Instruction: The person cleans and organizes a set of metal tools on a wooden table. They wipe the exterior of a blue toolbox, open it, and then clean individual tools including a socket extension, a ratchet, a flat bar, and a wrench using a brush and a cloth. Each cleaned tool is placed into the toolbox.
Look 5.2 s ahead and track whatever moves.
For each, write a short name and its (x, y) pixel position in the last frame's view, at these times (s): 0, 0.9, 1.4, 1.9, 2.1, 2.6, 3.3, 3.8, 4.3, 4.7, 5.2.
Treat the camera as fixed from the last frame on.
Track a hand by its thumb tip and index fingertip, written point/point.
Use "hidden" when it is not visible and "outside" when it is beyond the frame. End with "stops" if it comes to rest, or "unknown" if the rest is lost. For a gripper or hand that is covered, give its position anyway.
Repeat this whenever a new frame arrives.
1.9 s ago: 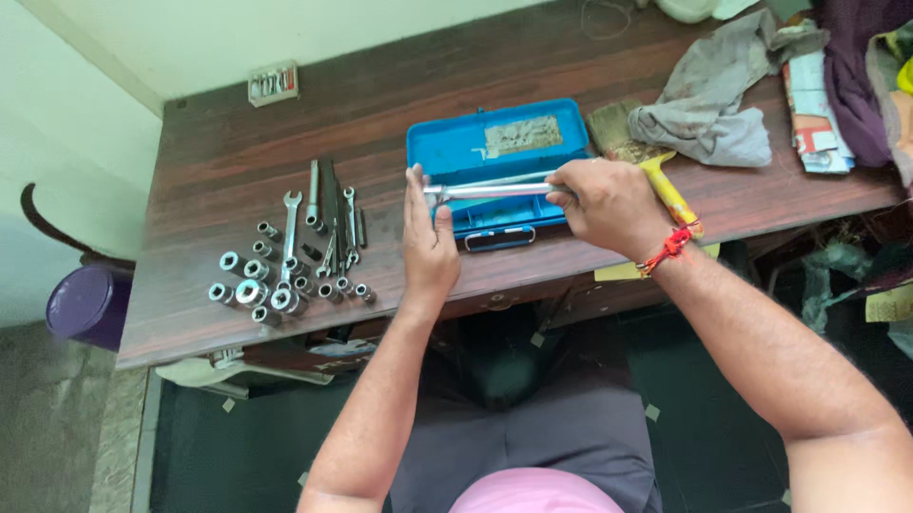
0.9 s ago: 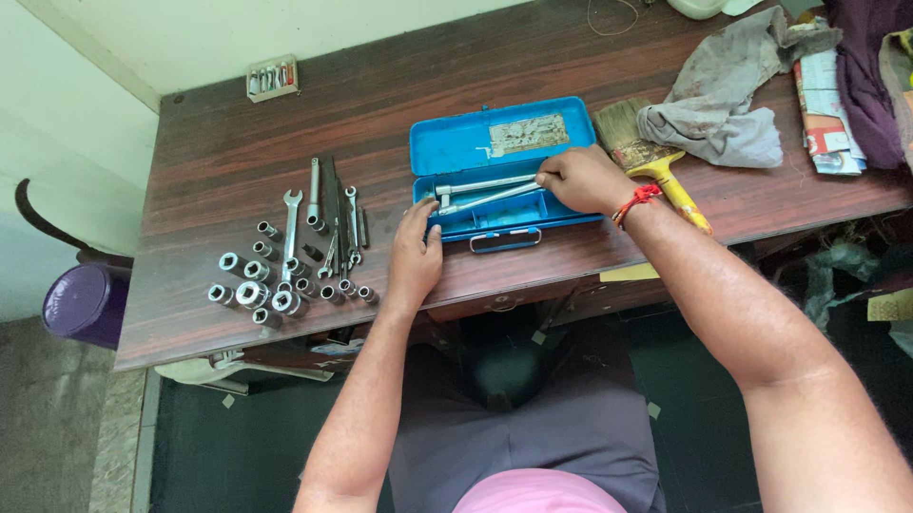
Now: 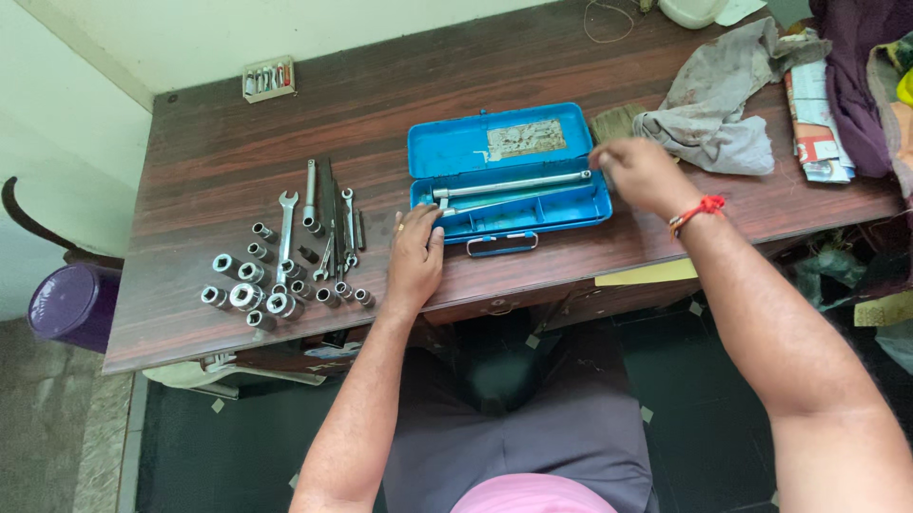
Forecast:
short chrome socket extension: (311, 192) (311, 192) (311, 192) (311, 192) (311, 192) (288, 182) (290, 161) (414, 227) (463, 254) (389, 214) (353, 192)
left hand: (440, 229)/(441, 210) (439, 230)/(437, 202) (453, 284)/(454, 265) (373, 312)/(363, 294) (360, 314)/(351, 298) (361, 303)/(354, 288) (368, 294)/(364, 280) (423, 280)/(423, 260) (472, 298)/(479, 288) (430, 307)/(430, 292) (397, 310)/(402, 297)
right hand: (601, 155)/(593, 156) (580, 179)/(574, 176) (456, 274)/(455, 266) (370, 281)/(369, 275) (342, 242)/(344, 238) (282, 188)/(290, 185) (290, 164)/(301, 158) (422, 245)/(434, 226) (472, 275)/(481, 257) (393, 224)/(400, 217) (361, 204)/(366, 200)

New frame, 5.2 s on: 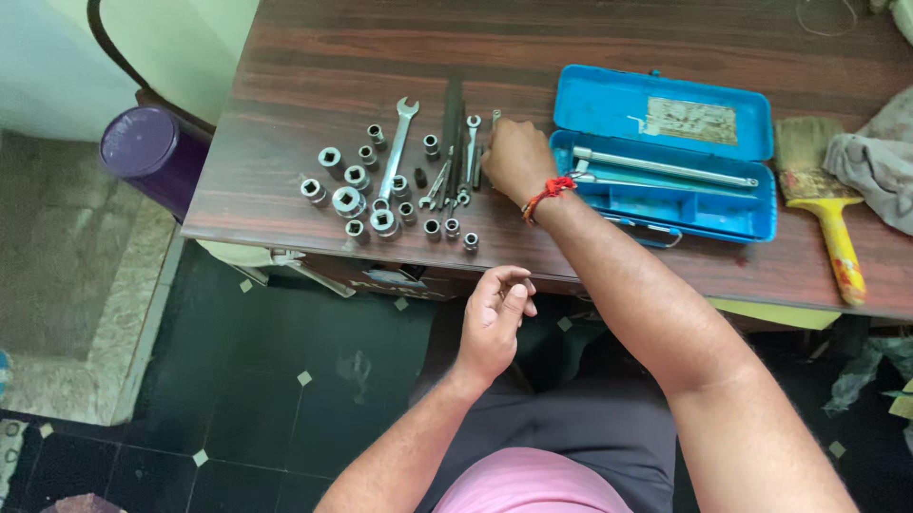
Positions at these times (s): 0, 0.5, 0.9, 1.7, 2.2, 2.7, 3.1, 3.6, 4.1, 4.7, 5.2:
short chrome socket extension: (495, 135) (497, 159) stops
long dark flat metal file: (454, 131) (454, 131) (449, 131) (456, 111) (488, 64) (696, 163) (737, 210) (730, 230) (745, 220) (890, 272) outside
light grey cloth rag: (877, 164) (877, 164) (877, 164) (877, 164) (877, 164) (877, 164) (877, 164) (877, 155) outside (682, 264) (769, 220)
left hand: (522, 288)/(527, 275) (514, 281)/(520, 270) (519, 275)/(526, 267) (517, 272)/(525, 264) (521, 273)/(530, 263) (598, 274)/(594, 262) (641, 316)/(646, 321) (648, 341)/(652, 347) (662, 334)/(669, 338) (736, 371)/(725, 376) (730, 412)/(726, 410)
right hand: (494, 151)/(499, 148) (499, 107)/(516, 111) (446, 85)/(480, 78) (469, 42)/(471, 64) outside/(522, 7) (726, 56)/(715, 86) (823, 145)/(796, 155) (909, 225)/(912, 202) outside (786, 315)/(769, 282) outside

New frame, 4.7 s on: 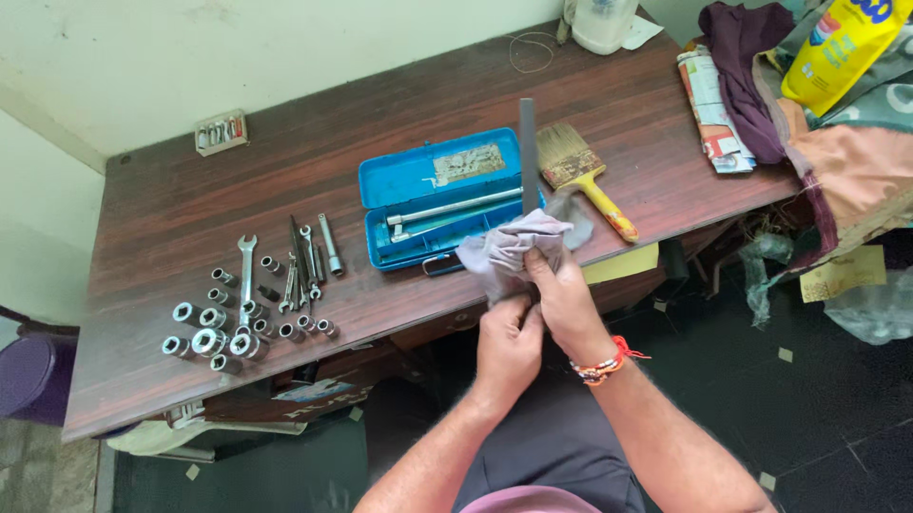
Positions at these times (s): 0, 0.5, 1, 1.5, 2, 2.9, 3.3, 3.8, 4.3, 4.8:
long dark flat metal file: (531, 192) (567, 244) (564, 253) (553, 250) (504, 226) (513, 215) (543, 264) (477, 228) (457, 218) (393, 257)
light grey cloth rag: (519, 248) (557, 188) (533, 224) (542, 239) (494, 290) (493, 283) (511, 248) (544, 235) (462, 302) (458, 331)
left hand: (538, 307)/(536, 315) (542, 339)/(545, 340) (538, 344)/(541, 362) (539, 340)/(549, 354) (506, 325)/(517, 338) (509, 331)/(517, 341) (532, 369)/(539, 384) (490, 339)/(500, 343) (486, 332)/(496, 340) (413, 263)/(420, 270)
right hand: (530, 249)/(519, 233) (591, 155)/(569, 152) (580, 192)/(565, 184) (582, 215)/(568, 209) (525, 287)/(499, 281) (538, 264)/(505, 252) (579, 179)/(544, 173) (568, 240)/(547, 248) (471, 303)/(460, 288) (456, 326)/(437, 312)

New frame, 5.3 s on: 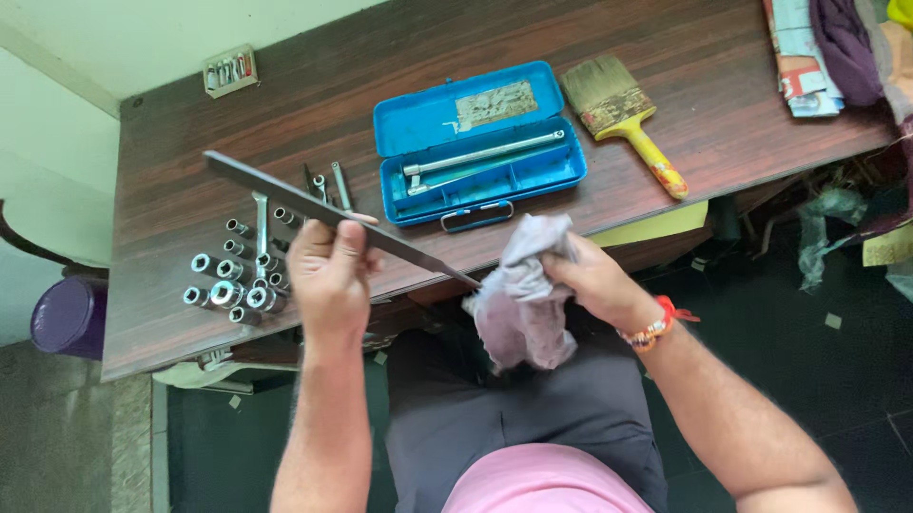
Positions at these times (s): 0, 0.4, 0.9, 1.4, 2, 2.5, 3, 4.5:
long dark flat metal file: (340, 219) (398, 231) (307, 205) (407, 224) (476, 267) (501, 317) (474, 286) (446, 283)
light grey cloth rag: (525, 292) (476, 334) (517, 319) (468, 318) (462, 243) (529, 142) (462, 245) (451, 326)
left hand: (349, 222)/(362, 225) (411, 239)/(420, 237) (315, 217)/(328, 218) (415, 236)/(424, 238) (482, 279)/(483, 277) (506, 323)/(500, 337) (484, 294)/(487, 293) (385, 233)/(398, 235)
right hand: (537, 260)/(517, 248) (487, 298)/(466, 304) (528, 284)/(507, 285) (473, 297)/(460, 303) (483, 236)/(468, 234) (598, 58)/(562, 71) (471, 260)/(466, 251) (476, 282)/(448, 274)

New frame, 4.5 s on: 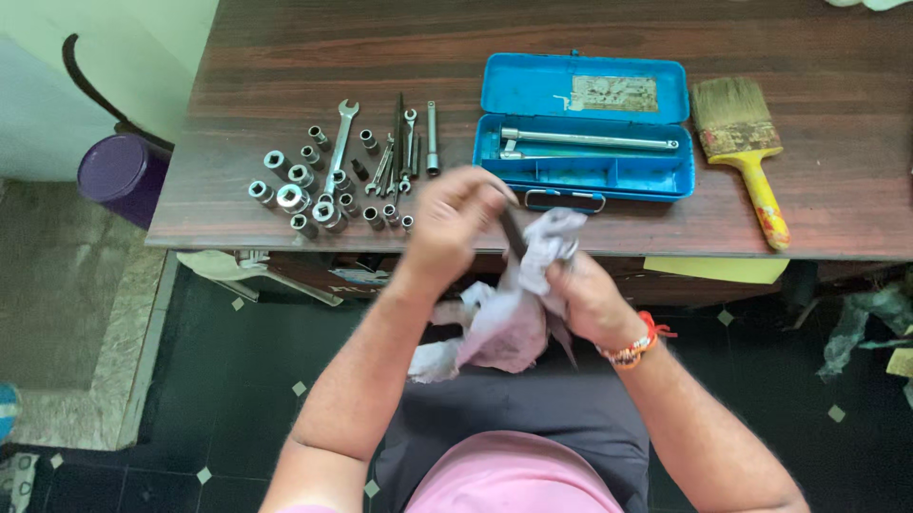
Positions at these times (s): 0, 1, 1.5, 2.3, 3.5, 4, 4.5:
long dark flat metal file: (525, 259) (494, 267) (522, 231) (533, 213) (509, 210) (544, 228) (566, 206)
light grey cloth rag: (511, 302) (503, 360) (544, 307) (549, 314) (737, 264) outside (857, 91)
left hand: (490, 189)/(499, 195) (460, 149)/(475, 153) (473, 140)/(475, 149) (498, 156)/(504, 137) (459, 163)/(459, 164) (488, 197)/(492, 199) (513, 189)/(514, 186)
right hand: (555, 268)/(522, 251) (545, 355)/(492, 343) (544, 296)/(548, 294) (559, 289)/(561, 284) (789, 241)/(788, 230) outside (629, 228)/(630, 210)

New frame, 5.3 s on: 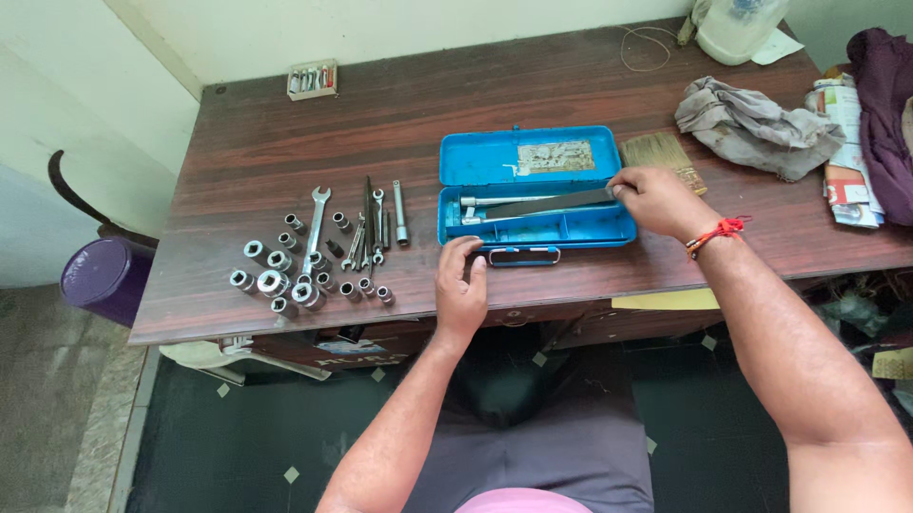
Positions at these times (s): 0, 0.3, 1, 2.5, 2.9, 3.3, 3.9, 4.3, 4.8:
long dark flat metal file: (559, 201) (549, 201) (546, 202) (542, 202) (543, 202) (506, 195) stops
left hand: (479, 260)/(479, 244) (486, 258)/(485, 245) (490, 259)/(490, 246) (491, 259)/(491, 248) (495, 258)/(497, 245) (480, 271)/(484, 260) (426, 313)/(429, 308) (402, 316)/(405, 310) (390, 317)/(392, 312)
right hand: (617, 188)/(612, 185) (602, 192)/(598, 186) (602, 195)/(598, 190) (606, 200)/(614, 192) (603, 195)/(611, 188) (514, 219)/(520, 212) (386, 253)/(380, 251) (334, 233)/(330, 236) (321, 222)/(315, 224)

